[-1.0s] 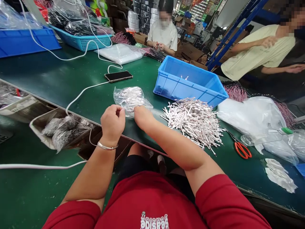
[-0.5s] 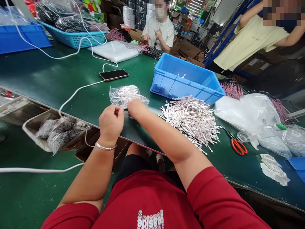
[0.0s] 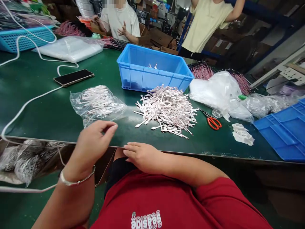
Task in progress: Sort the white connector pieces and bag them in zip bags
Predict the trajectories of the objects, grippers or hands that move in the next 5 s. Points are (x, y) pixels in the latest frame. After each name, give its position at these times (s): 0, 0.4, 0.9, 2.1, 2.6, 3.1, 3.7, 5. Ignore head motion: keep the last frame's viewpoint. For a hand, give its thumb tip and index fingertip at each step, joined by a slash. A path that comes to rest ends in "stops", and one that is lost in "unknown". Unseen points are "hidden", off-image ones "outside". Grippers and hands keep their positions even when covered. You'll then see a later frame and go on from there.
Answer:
handful of white connector pieces: hidden hidden (175, 131) (169, 133) (168, 139) (167, 144) (167, 153) (167, 138)
left hand: (115, 127)/(116, 126) (159, 134)/(158, 130) (174, 134)/(171, 133) (177, 130)/(172, 134) (175, 149)/(175, 143) (171, 133)/(171, 130) (174, 140)/(174, 141) (175, 147)/(168, 138)
right hand: (125, 161)/(124, 155) (175, 143)/(171, 141) (189, 141)/(183, 142) (177, 136)/(173, 132) (173, 132)/(164, 132) (165, 139)/(161, 145) (164, 151)/(163, 160) (169, 134)/(162, 132)

